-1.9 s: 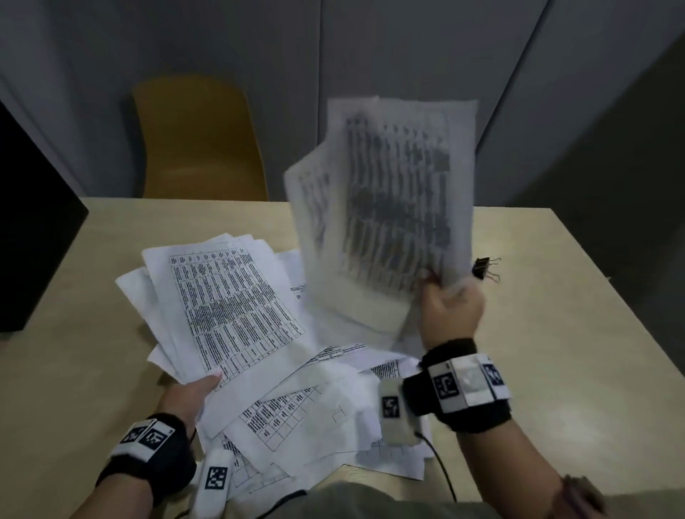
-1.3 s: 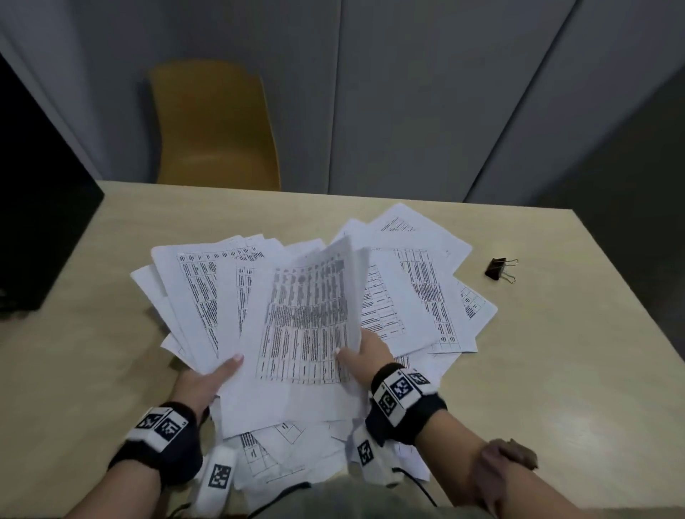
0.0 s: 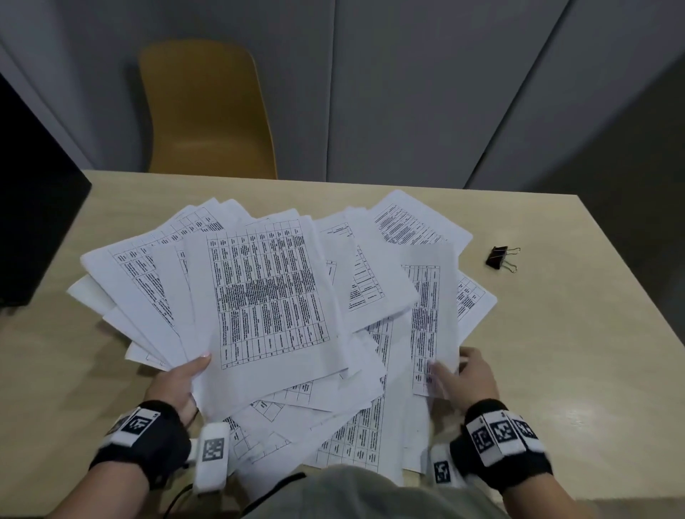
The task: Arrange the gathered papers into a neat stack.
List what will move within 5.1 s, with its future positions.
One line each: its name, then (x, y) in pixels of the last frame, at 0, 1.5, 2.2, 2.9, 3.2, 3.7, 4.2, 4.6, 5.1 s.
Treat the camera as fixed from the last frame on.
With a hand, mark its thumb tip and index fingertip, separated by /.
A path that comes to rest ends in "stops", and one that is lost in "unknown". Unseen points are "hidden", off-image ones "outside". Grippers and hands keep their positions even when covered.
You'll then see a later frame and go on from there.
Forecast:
stack of printed white papers: (276, 316) (276, 317) (280, 319) (279, 323) (280, 325) (283, 328) (308, 321) (295, 348) (290, 353)
left hand: (212, 356)/(217, 358) (210, 356)/(215, 355) (213, 358)/(218, 357) (218, 357)/(220, 360) (223, 360)/(226, 363) (225, 361)/(224, 363) (223, 356)/(223, 365) (231, 348)/(227, 347) (248, 358)/(231, 368)
right hand: (432, 365)/(451, 357) (395, 362)/(411, 344) (403, 374)/(410, 363) (504, 332)/(509, 329) (520, 292)/(523, 294) (482, 270)/(493, 269) (390, 329)/(394, 312) (359, 360)/(361, 355) (340, 353)/(342, 342)

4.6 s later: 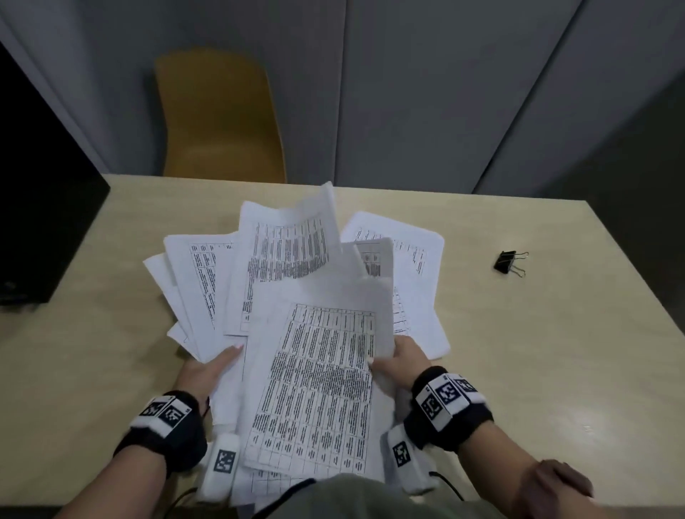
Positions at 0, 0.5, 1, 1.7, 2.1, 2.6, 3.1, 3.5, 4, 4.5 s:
stack of printed white papers: (305, 348) (300, 353) (241, 324) (252, 322) (258, 325) (265, 330) (288, 346) (318, 343) (312, 341) (310, 332)
left hand: (242, 347)/(238, 346) (259, 356)/(242, 366) (189, 351)/(192, 349) (202, 357)/(206, 357) (209, 359)/(213, 359) (210, 364)/(212, 365) (233, 367)/(231, 364) (264, 327)/(262, 340) (265, 357)/(258, 350) (265, 358)/(261, 349)
right hand: (367, 361)/(370, 356) (349, 353)/(351, 342) (414, 313)/(441, 302) (376, 361)/(381, 344) (387, 362)/(383, 346) (462, 356)/(466, 348) (425, 312)/(434, 300) (358, 365)/(362, 347) (371, 348)/(387, 332) (438, 338)/(461, 324)

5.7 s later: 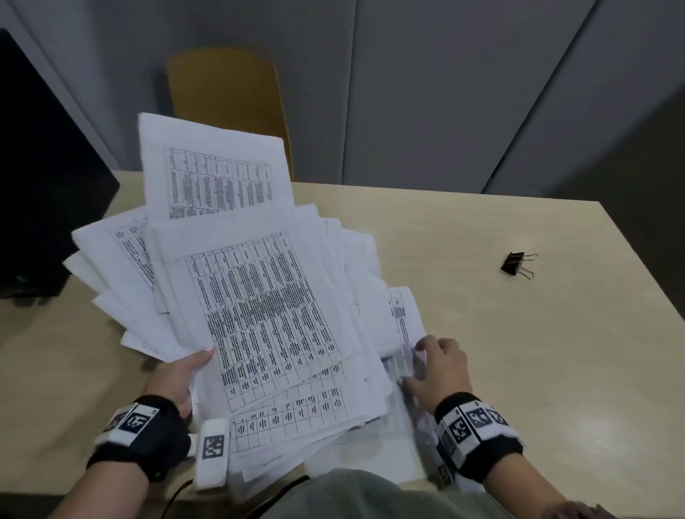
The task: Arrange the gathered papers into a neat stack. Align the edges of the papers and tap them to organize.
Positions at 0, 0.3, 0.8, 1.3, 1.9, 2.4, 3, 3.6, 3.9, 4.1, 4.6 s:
stack of printed white papers: (257, 310) (286, 321) (310, 328) (325, 326) (312, 230) (324, 222) (321, 229) (320, 224) (320, 229) (317, 225) (318, 218)
left hand: (217, 343)/(212, 345) (240, 352)/(237, 346) (262, 358)/(262, 345) (296, 360)/(281, 334) (270, 288)/(252, 306) (290, 297)/(278, 274) (272, 279)/(261, 277) (272, 280)/(260, 269) (272, 302)/(266, 268) (271, 284)/(266, 268) (264, 279)/(256, 244)
right hand: (401, 377)/(415, 349) (428, 369)/(447, 338) (391, 357)/(396, 343) (401, 370)/(394, 345) (438, 276)/(430, 255) (424, 285)/(441, 257) (417, 276)/(432, 249) (418, 285)/(430, 261) (432, 286)/(443, 247) (428, 273)/(442, 247) (419, 271)/(437, 236)

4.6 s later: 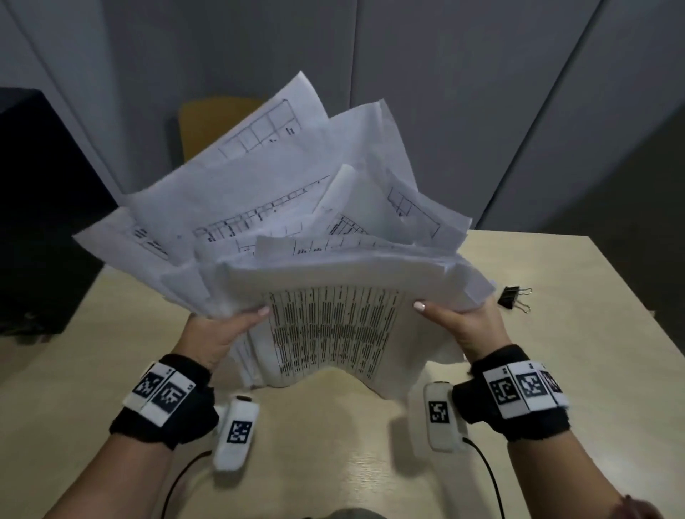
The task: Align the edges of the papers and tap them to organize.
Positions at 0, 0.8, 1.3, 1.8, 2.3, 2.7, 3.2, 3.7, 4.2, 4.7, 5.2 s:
stack of printed white papers: (319, 259) (319, 258) (308, 262) (288, 265) (295, 272) (296, 275) (295, 280) (297, 283) (300, 287) stops
left hand: (268, 318)/(260, 283) (267, 310)/(259, 297) (267, 318)/(262, 289) (259, 334)/(258, 294) (248, 327)/(247, 294) (257, 319)/(245, 336) (252, 341)/(256, 307) (258, 343)/(255, 309) (261, 328)/(226, 345) (261, 329)/(246, 360) (251, 329)/(242, 346)
right hand: (416, 308)/(431, 276) (423, 294)/(434, 258) (466, 246)/(494, 208) (344, 248)/(327, 224) (458, 304)/(476, 275) (453, 300)/(461, 303) (460, 220)/(458, 216) (436, 232)/(422, 223) (433, 318)/(429, 295) (517, 206)/(484, 190) (423, 208)/(486, 112)

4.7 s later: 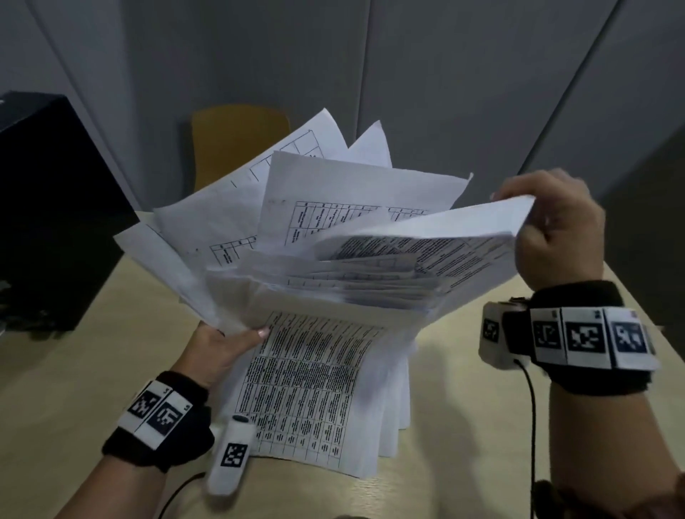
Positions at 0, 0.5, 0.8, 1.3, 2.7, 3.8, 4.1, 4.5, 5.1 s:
stack of printed white papers: (310, 294) (308, 295) (308, 302) (311, 305) (314, 312) (314, 263) (317, 262) (321, 235) (318, 248)
left hand: (271, 331)/(256, 361) (261, 331)/(253, 347) (260, 326)/(224, 353) (260, 335)/(229, 362) (270, 337)/(238, 367) (259, 311)/(262, 292) (256, 299)/(255, 292) (271, 291)/(267, 303) (270, 305)/(258, 305)
right hand: (525, 217)/(494, 200) (434, 216)/(497, 126) (446, 317)/(486, 294) (409, 280)/(414, 272) (457, 285)/(442, 282) (421, 313)/(442, 243) (418, 318)/(424, 267) (417, 291)/(437, 268) (404, 310)/(418, 285)

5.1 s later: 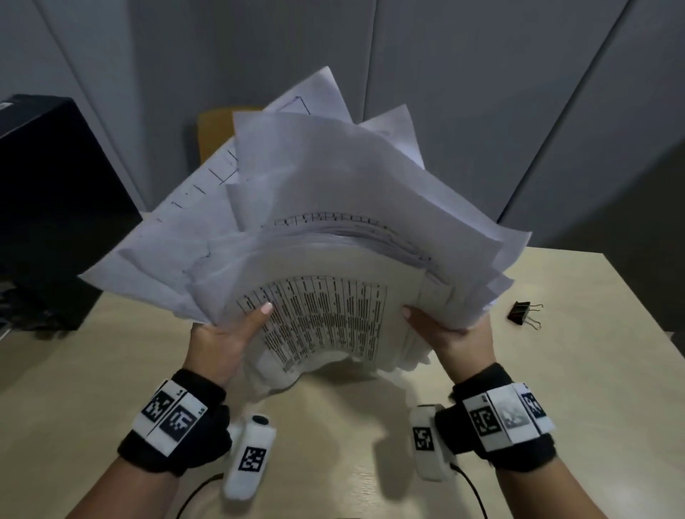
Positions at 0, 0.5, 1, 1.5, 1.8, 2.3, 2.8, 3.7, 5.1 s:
stack of printed white papers: (319, 251) (323, 277) (320, 282) (315, 288) (313, 292) (315, 288) (319, 287) (317, 285) (314, 296)
left hand: (269, 308)/(258, 308) (258, 331)/(255, 286) (257, 328)/(264, 298) (254, 321)/(255, 291) (252, 326)/(256, 291) (252, 327)/(259, 306) (253, 330)/(256, 323) (251, 325)/(238, 338) (268, 310)/(248, 310)
right hand: (405, 315)/(419, 291) (418, 326)/(430, 288) (444, 310)/(465, 276) (469, 312)/(469, 314) (434, 344)/(421, 337) (442, 323)/(431, 308) (508, 241)/(511, 235) (467, 290)/(490, 274) (489, 229)/(455, 217)

